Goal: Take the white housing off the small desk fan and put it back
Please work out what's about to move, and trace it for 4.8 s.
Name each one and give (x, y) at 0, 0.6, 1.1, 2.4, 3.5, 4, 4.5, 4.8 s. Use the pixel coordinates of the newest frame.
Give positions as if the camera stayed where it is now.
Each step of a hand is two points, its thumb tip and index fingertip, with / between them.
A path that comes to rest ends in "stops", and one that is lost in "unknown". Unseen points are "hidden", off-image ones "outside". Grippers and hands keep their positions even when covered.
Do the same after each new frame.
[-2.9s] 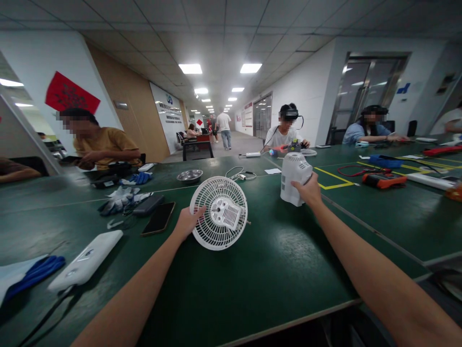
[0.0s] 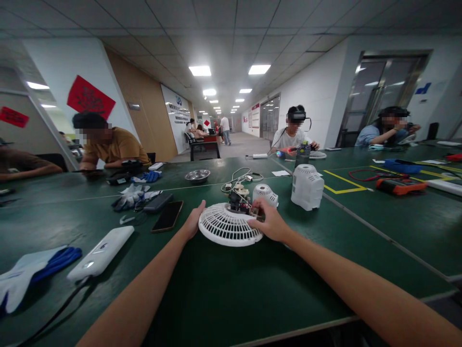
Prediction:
white desk fan with round grille: (231, 222) (232, 227) (232, 227) (232, 234) (233, 247) (232, 247) (232, 247) (237, 241)
white vented motor housing: (266, 196) (262, 196) (262, 195) (239, 207) (240, 214) stops
right hand: (250, 220)/(253, 207) (263, 206)/(265, 191) (269, 194)/(269, 194) (249, 219)/(249, 194) (249, 230)/(245, 203) (247, 231)/(244, 203) (245, 231)/(243, 200) (247, 229)/(246, 194)

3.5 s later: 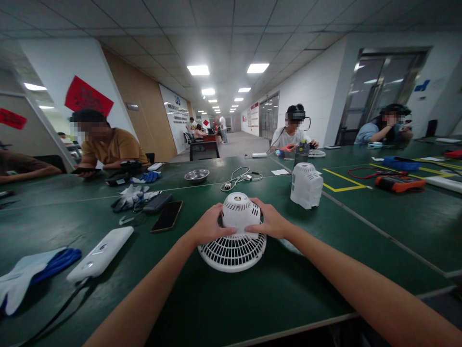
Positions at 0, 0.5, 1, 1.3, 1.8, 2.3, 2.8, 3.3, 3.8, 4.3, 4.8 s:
white desk fan with round grille: (232, 246) (232, 246) (232, 246) (236, 240) (237, 241) (238, 239) (237, 238) (236, 225) (235, 223) stops
white vented motor housing: (240, 213) (240, 213) (238, 213) (239, 212) (237, 210) (238, 210) (237, 209) (240, 203) stops
left hand: (235, 230)/(235, 209) (235, 230)/(234, 208) (234, 233)/(233, 209) (228, 218)/(228, 195) (236, 234)/(231, 193) (236, 238)/(232, 196) (237, 236)/(230, 195) (226, 215)/(222, 195) (212, 206)/(214, 209) (214, 205)/(211, 219) (214, 206)/(209, 219)
right hand: (248, 229)/(245, 202) (247, 230)/(244, 202) (245, 230)/(242, 199) (246, 228)/(246, 193) (251, 231)/(242, 196) (250, 232)/(242, 198) (249, 229)/(242, 196) (256, 213)/(251, 193) (258, 210)/(256, 204) (259, 209)/(256, 205) (252, 213)/(253, 191)

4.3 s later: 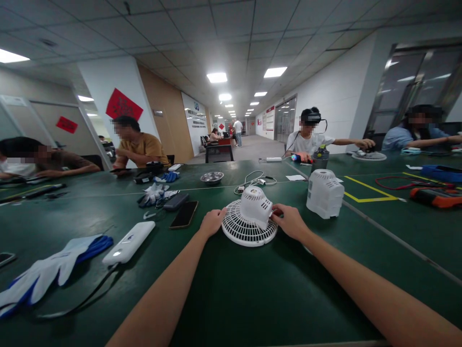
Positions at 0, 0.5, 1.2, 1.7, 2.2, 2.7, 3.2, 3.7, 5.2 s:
white desk fan with round grille: (248, 227) (248, 225) (247, 209) (254, 215) (246, 213) stops
stack of white plastic housings: (325, 195) (325, 195) (325, 195) (325, 195) (325, 195) (323, 191) (306, 185) (327, 186) (329, 194)
white vented motor housing: (256, 205) (256, 205) (269, 200) (278, 196) (298, 205) (298, 205) (298, 205) hidden hidden
white vented motor housing: hidden hidden hidden hidden hidden (323, 182) (310, 173) (331, 174) (283, 199)
left hand: (227, 207)/(224, 221) (227, 208)/(222, 221) (231, 203)/(231, 201) (240, 209)/(237, 211) (235, 209)/(232, 212) stops
right hand: (273, 214)/(270, 210) (266, 219)/(267, 196) (271, 209)/(264, 212) (278, 202)/(280, 191) (304, 195)/(308, 182) (315, 198)/(333, 192) (301, 189)/(319, 183) (322, 189)/(342, 183) (284, 210)/(295, 201)

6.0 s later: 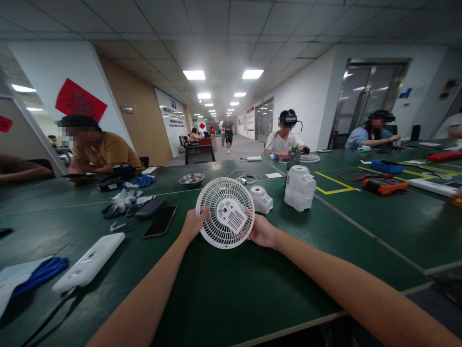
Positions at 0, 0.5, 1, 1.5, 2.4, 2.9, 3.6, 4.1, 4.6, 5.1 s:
white desk fan with round grille: (225, 213) (225, 222) (226, 229) (226, 229) (226, 236) (227, 241) (228, 244) stops
white vented motor housing: (261, 200) (261, 200) (257, 198) (260, 196) (230, 202) (234, 211) (235, 214) stops
left hand: (210, 206)/(210, 211) (196, 200)/(211, 213) (210, 208)/(212, 215) (211, 209)/(213, 215) (212, 203)/(220, 198) (229, 224)/(226, 210) (231, 229)/(229, 212) stops
right hand: (243, 209)/(236, 215) (245, 217)/(245, 207) (257, 206)/(260, 191) (269, 194)/(269, 194) (241, 217)/(242, 194) (243, 225)/(242, 195) stops

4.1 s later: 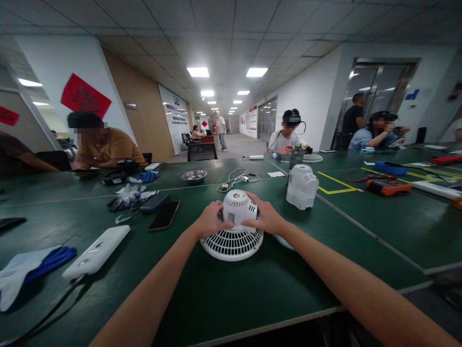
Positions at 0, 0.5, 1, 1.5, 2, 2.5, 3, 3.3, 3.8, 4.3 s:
white desk fan with round grille: (232, 239) (231, 240) (232, 239) (233, 238) (236, 236) (236, 236) (236, 236) (236, 235) (236, 230) (236, 220)
white vented motor housing: (238, 209) (239, 210) (239, 210) (239, 209) (237, 207) (236, 207) (237, 207) (237, 208) (238, 203) (277, 201)
left hand: (233, 224)/(232, 209) (232, 224)/(232, 210) (233, 224)/(231, 211) (232, 222)/(231, 207) (233, 229)/(231, 190) (233, 228)/(231, 195) (234, 229)/(232, 194) (233, 234)/(231, 194) (236, 226)/(229, 191) (212, 204)/(211, 216)
right hand: (245, 223)/(245, 190) (244, 223)/(244, 194) (246, 222)/(243, 193) (244, 223)/(245, 189) (249, 227)/(243, 193) (249, 226)/(241, 194) (248, 227)/(241, 195) (248, 228)/(241, 193) (251, 220)/(245, 192) (260, 201)/(257, 187)

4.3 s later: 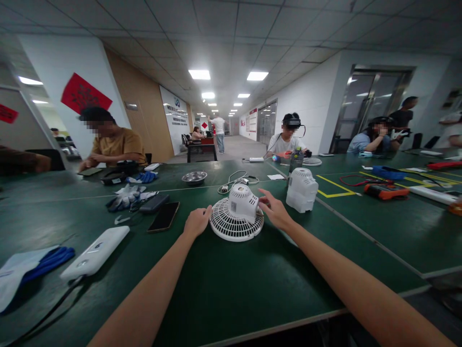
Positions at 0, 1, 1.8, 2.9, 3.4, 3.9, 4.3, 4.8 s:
white desk fan with round grille: (236, 223) (237, 213) (230, 214) stops
stack of white plastic housings: (302, 191) (302, 191) (302, 191) (282, 187) (302, 186) stops
white vented motor housing: hidden hidden hidden (283, 175) (305, 174) stops
left hand: (213, 205)/(211, 218) (222, 206)/(221, 209) (219, 209)/(217, 210) stops
right hand: (260, 204)/(258, 190) (255, 205)/(244, 212) (285, 192)/(288, 182) (279, 191)/(293, 181) (300, 187)/(316, 180) (304, 183)/(318, 177) stops

